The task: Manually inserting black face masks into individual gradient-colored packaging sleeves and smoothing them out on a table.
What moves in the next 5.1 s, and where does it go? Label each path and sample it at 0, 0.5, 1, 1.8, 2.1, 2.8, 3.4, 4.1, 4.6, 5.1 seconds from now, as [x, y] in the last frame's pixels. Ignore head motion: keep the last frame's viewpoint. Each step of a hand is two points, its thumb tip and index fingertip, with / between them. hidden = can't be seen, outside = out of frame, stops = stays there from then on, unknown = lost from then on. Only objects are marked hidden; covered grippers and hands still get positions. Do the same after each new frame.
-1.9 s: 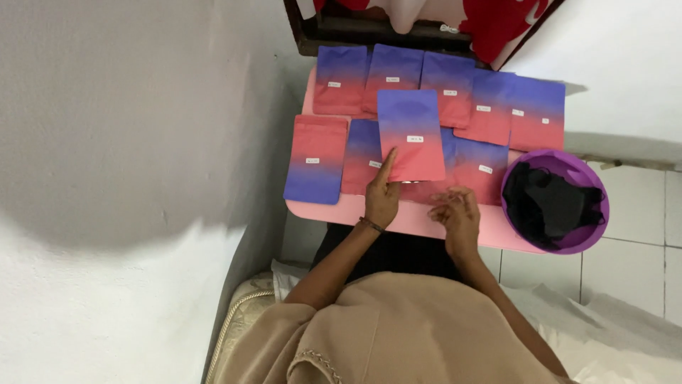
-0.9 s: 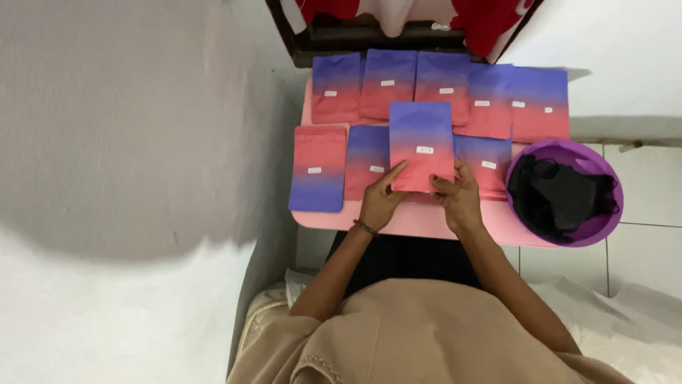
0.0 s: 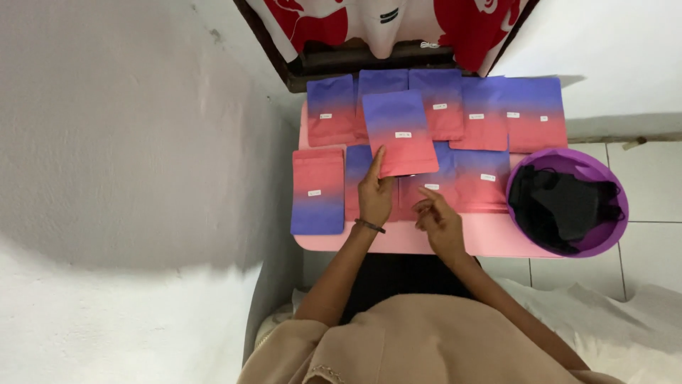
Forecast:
blue-to-pink gradient packaging sleeve: [400, 133] [400, 143] [417, 153] [421, 159] [423, 159] [420, 157] [414, 159] [412, 157] [408, 156] [414, 158]
left hand: [387, 179]/[382, 150] [389, 185]/[385, 157] [404, 198]/[403, 170] [407, 200]/[407, 173] [408, 197]/[408, 172] [403, 199]/[403, 172] [399, 201]/[398, 173] stops
right hand: [424, 217]/[422, 190] [411, 220]/[403, 190] [414, 222]/[416, 190] [416, 217]/[419, 206] [413, 222]/[416, 204] [415, 227]/[425, 191] [412, 228]/[417, 193] [424, 224]/[427, 190] [427, 225]/[435, 191] [456, 197]/[458, 181]

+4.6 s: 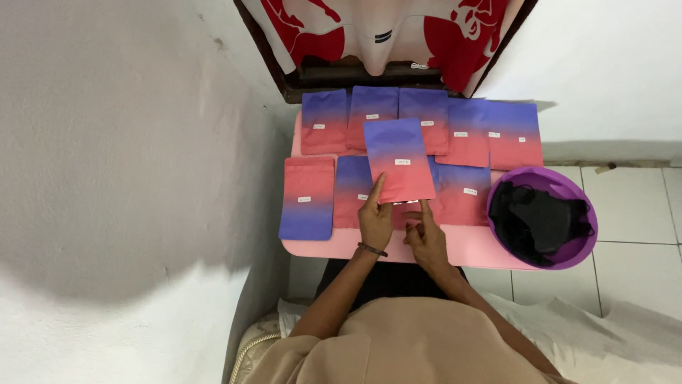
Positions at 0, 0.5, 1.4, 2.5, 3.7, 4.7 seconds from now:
blue-to-pink gradient packaging sleeve: [399, 161] [405, 163] [422, 177] [425, 183] [413, 175] [393, 165]
left hand: [386, 202]/[383, 174] [390, 203]/[388, 175] [404, 212]/[392, 178] [335, 139]/[336, 124] [404, 193]/[398, 169] [384, 177]/[377, 170]
right hand: [415, 229]/[423, 196] [443, 202]/[445, 187] [439, 202]/[444, 193] [443, 208]/[446, 196] [430, 199]/[434, 187] [431, 208]/[432, 194]

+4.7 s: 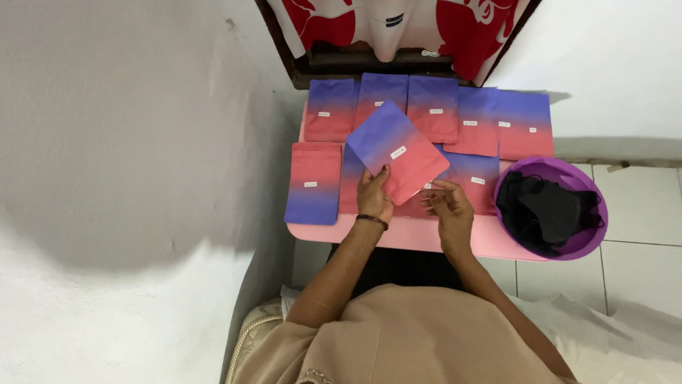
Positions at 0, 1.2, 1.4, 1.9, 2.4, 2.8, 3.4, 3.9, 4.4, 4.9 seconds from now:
blue-to-pink gradient packaging sleeve: [397, 153] [407, 155] [404, 154] [406, 156] [408, 155] [410, 157] [409, 156] [408, 156] [410, 163] [414, 162]
left hand: [388, 165]/[382, 157] [396, 168]/[391, 161] [393, 168]/[388, 162] [395, 168]/[391, 164] [397, 168]/[392, 161] [399, 169]/[394, 162] [401, 172]/[395, 164] [401, 172]/[397, 165] [405, 176]/[400, 169] [409, 176]/[404, 169]
right hand: [434, 196]/[435, 181] [437, 186]/[454, 176] [439, 187]/[452, 175] [437, 187]/[453, 173] [436, 190]/[451, 173] [438, 189]/[448, 174] [435, 185]/[444, 178] [431, 189]/[449, 160] [420, 200]/[430, 178] [431, 194]/[433, 183]

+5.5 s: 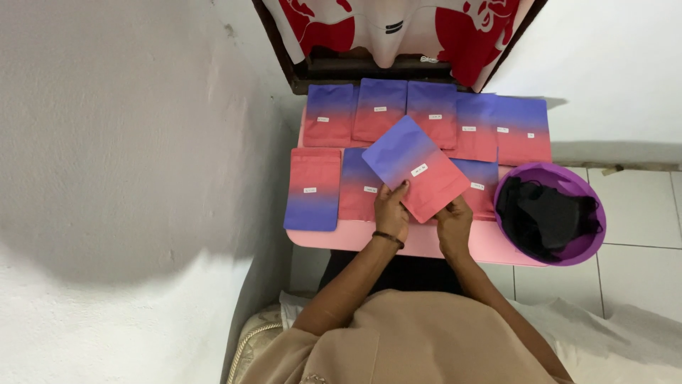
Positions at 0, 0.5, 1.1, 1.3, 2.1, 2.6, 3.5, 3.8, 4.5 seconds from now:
blue-to-pink gradient packaging sleeve: [416, 169] [407, 175] [408, 177] [408, 178] [411, 175] [409, 174] [405, 175] [403, 175] [397, 176]
left hand: [408, 181]/[400, 174] [391, 169]/[384, 166] [393, 171]/[387, 168] [393, 171]/[386, 168] [414, 183]/[401, 176] [405, 178]/[398, 173] [409, 178]/[400, 177] [409, 178]/[400, 175] [402, 176]/[394, 173]
right hand: [433, 198]/[436, 189] [427, 205]/[428, 196] [428, 208]/[428, 201] [430, 206]/[430, 200] [438, 203]/[431, 197] [435, 203]/[426, 198] [430, 205]/[423, 195] [432, 204]/[425, 193] [438, 199]/[437, 192]

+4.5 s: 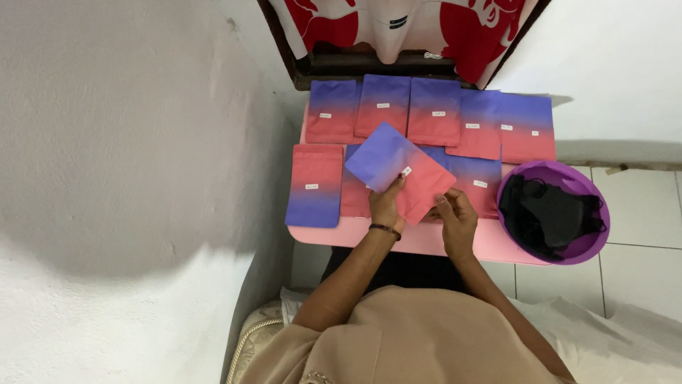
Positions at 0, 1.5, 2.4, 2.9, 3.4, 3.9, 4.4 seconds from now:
left hand: [405, 173]/[396, 171] [380, 165]/[377, 163] [410, 183]/[401, 174] [412, 185]/[402, 176] [417, 185]/[403, 172] [413, 185]/[402, 173] [401, 176]/[391, 166]
right hand: [441, 197]/[440, 190] [429, 198]/[428, 200] [434, 201]/[439, 182] [429, 203]/[428, 191] [431, 202]/[425, 191] [425, 204]/[425, 186] [433, 203]/[432, 184]

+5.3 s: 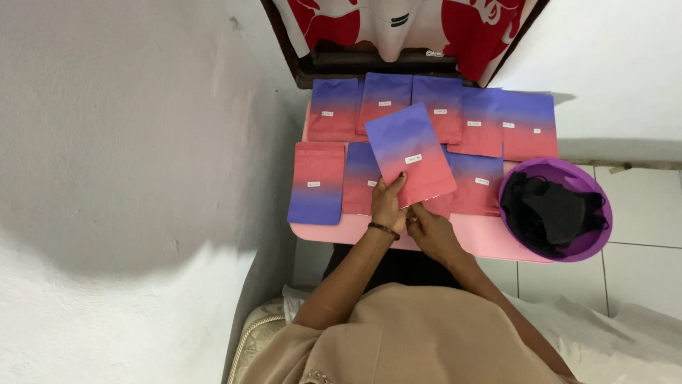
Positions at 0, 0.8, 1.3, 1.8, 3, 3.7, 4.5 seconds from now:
blue-to-pink gradient packaging sleeve: [410, 156] [415, 154] [419, 154] [412, 156] [414, 155] [424, 162] [445, 177]
left hand: [406, 172]/[399, 164] [400, 172]/[401, 168] [410, 172]/[408, 168] [396, 174]/[400, 174] [394, 173]/[392, 167] [404, 173]/[401, 171] [413, 190]/[412, 175]
right hand: [411, 224]/[406, 204] [411, 222]/[407, 202] [408, 225]/[407, 201] [405, 224]/[404, 208] [449, 192]/[462, 169] [446, 194]/[457, 174] [461, 187]/[469, 170]

